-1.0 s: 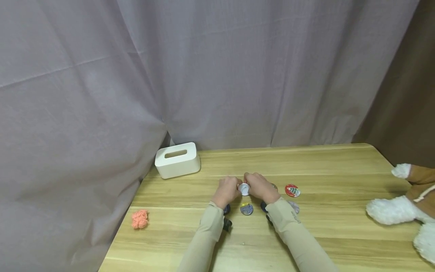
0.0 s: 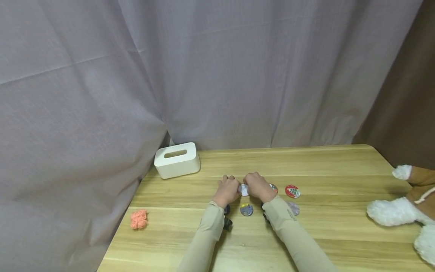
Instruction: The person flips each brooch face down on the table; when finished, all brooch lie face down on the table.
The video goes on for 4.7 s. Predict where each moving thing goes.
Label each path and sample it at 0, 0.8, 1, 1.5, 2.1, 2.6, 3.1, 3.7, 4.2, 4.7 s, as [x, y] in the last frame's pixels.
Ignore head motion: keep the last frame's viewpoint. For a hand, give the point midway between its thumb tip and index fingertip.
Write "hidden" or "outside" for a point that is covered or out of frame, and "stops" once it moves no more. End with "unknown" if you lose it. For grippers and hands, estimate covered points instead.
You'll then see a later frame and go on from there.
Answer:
left hand: [247, 192] [248, 191] [254, 186] [266, 187] [275, 193] [272, 195] [272, 192] [270, 184] stops
right hand: [257, 188] [258, 189] [260, 185] [271, 185] [281, 193] [283, 193] [284, 194] [282, 186] [278, 185] [278, 186]

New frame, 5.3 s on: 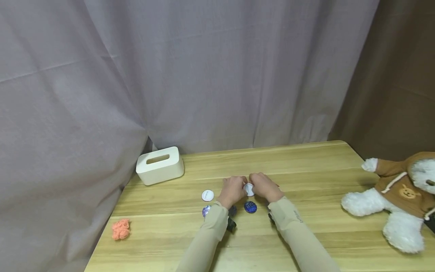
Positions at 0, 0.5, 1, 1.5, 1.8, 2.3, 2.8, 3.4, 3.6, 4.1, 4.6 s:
left hand: [253, 187] [254, 192] [254, 192] [260, 186] [265, 186] [274, 190] [279, 191] [278, 192] [279, 191] [277, 189] [273, 186]
right hand: [259, 186] [259, 187] [260, 187] [266, 184] [269, 183] [279, 190] [286, 194] [283, 194] [284, 193] [283, 189] [281, 187]

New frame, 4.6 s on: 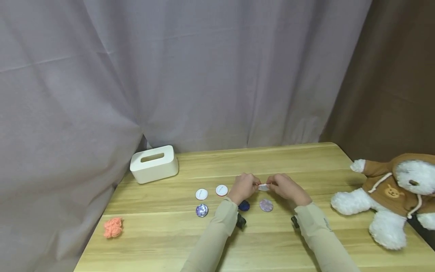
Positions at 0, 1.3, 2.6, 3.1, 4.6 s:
left hand: [266, 185] [266, 191] [270, 201] stops
right hand: [274, 186] [272, 191] [277, 205] stops

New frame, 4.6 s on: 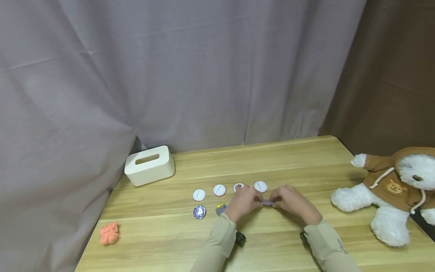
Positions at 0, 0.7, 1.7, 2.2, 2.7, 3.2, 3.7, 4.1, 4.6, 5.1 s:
left hand: [270, 203] [269, 202] [266, 202] [267, 202] [260, 194] [248, 196] [245, 202] stops
right hand: [277, 204] [277, 201] [275, 202] [276, 203] [269, 196] [259, 196] [254, 205] stops

